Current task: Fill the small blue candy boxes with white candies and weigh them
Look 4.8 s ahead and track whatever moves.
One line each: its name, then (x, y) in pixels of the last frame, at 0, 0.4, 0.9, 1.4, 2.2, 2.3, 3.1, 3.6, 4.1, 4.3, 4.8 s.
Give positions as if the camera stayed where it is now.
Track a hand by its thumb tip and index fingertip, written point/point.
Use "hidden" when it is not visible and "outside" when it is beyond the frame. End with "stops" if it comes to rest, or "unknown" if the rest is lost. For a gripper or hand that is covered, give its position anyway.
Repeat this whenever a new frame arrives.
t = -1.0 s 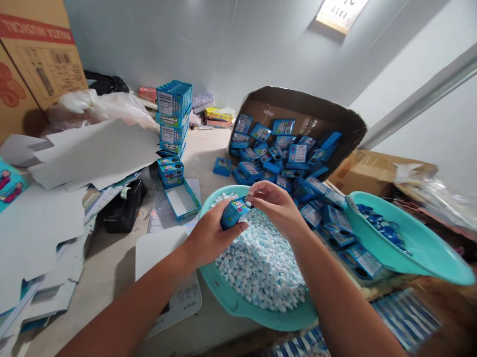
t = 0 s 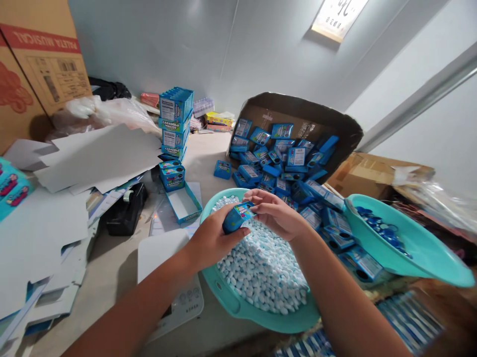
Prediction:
small blue candy box: (238, 216) (239, 218) (237, 210) (153, 224) (162, 235) stops
left hand: (249, 228)/(247, 205) (250, 230)/(250, 207) (246, 222)/(241, 208) (158, 231)/(150, 212) (121, 225)/(127, 209) (120, 225)/(127, 209) (125, 225)/(132, 216) (127, 224)/(134, 217) (135, 225)/(142, 219) stops
right hand: (248, 209)/(245, 198) (250, 211)/(245, 200) (249, 191)/(244, 193) (227, 221)/(225, 209) (227, 227)/(232, 219) (228, 227)/(232, 220) (229, 216)/(237, 214) (181, 222)/(176, 220) (174, 227)/(162, 222) (177, 222)/(165, 221) (184, 214)/(168, 221)

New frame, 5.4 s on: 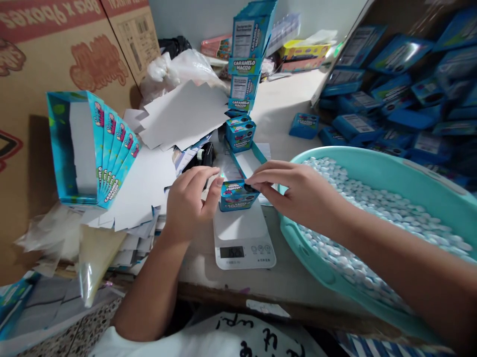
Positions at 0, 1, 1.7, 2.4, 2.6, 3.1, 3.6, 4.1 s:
small blue candy box: (238, 195) (238, 195) (252, 132) (247, 147) stops
small blue candy box: (356, 127) (356, 127) (356, 127) (358, 122) (359, 116) (332, 172) (349, 181) (347, 182)
left hand: (219, 179)/(221, 174) (229, 184)/(227, 172) (257, 131)/(258, 119) (256, 137)/(250, 140) (267, 126)/(256, 136) (404, 172)/(342, 152) (347, 188)/(351, 169) (340, 189)/(380, 147)
right hand: (260, 179)/(244, 188) (299, 161)/(282, 165) (383, 127)/(360, 128) (355, 130)/(368, 110) (366, 122)/(374, 103) (367, 194)/(350, 183) (345, 183)/(320, 188) unknown

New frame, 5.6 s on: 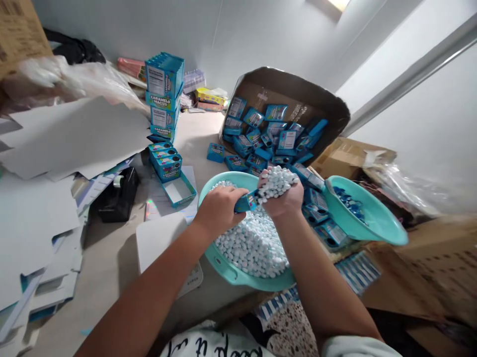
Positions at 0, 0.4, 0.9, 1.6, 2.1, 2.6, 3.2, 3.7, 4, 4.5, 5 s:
small blue candy box: (246, 202) (247, 204) (248, 205) (247, 203) (248, 205) (248, 202) (241, 195) (238, 189) (237, 186) (239, 188) (247, 199)
handful of white candies: hidden hidden hidden hidden hidden hidden hidden hidden hidden (239, 206) (275, 184)
left hand: (240, 211)/(248, 194) (244, 212)/(248, 196) (249, 212)/(247, 198) (252, 212)/(247, 199) (252, 213)/(248, 200) (251, 210)/(247, 196) (241, 202)/(241, 189) (240, 196)/(235, 192) (239, 193)/(234, 189) (241, 195)/(234, 191) (247, 207)/(247, 193)
right hand: (284, 171)/(280, 165) (289, 171)/(283, 169) (290, 170)/(286, 174) (292, 167)/(289, 177) (294, 161)/(286, 176) (297, 156)/(282, 179) (247, 184)/(251, 186) (248, 186)/(251, 183) unknown

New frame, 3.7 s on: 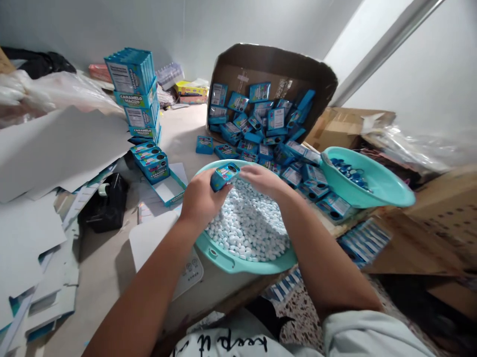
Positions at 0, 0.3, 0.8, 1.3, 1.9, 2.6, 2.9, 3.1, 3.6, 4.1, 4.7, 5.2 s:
small blue candy box: (224, 177) (222, 174) (223, 175) (235, 186) (237, 190) (237, 190) (239, 194) (237, 191) (236, 190) (236, 185) (235, 182) (231, 179)
handful of white candies: hidden hidden (232, 195) (262, 164) (254, 169) (254, 172) (256, 174) (256, 172) (251, 170) (250, 170) stops
left hand: (229, 184)/(223, 180) (227, 181)/(221, 178) (229, 182)/(222, 179) (238, 193)/(236, 180) (242, 196)/(240, 180) (241, 198)/(240, 181) (242, 201)/(243, 184) (242, 198)/(241, 180) (242, 198)/(238, 180) (244, 194)/(239, 177) (243, 189)/(236, 175) (240, 184)/(230, 174)

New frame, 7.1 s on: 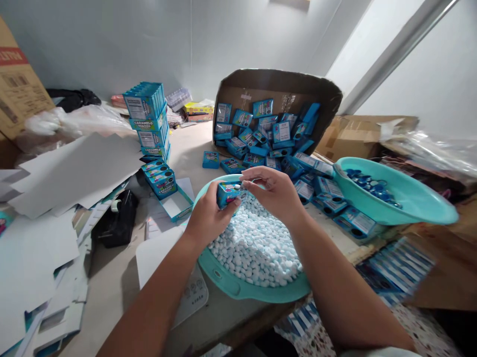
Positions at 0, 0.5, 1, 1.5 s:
small blue candy box: (230, 193) (233, 196) (232, 194) (193, 196)
left hand: (238, 199)/(230, 187) (239, 201)/(231, 187) (238, 200)/(229, 186) (202, 203)/(185, 184)
right hand: (239, 182)/(241, 178) (242, 176)/(246, 179) (240, 180)/(238, 176) (224, 198)/(226, 196)

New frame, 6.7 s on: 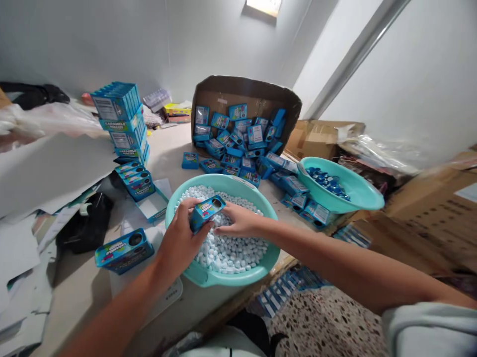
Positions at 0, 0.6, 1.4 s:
left hand: (207, 219)/(198, 202) (210, 218)/(211, 193) (207, 219)/(208, 199)
right hand: (212, 232)/(208, 214) (211, 195)/(200, 208) unknown

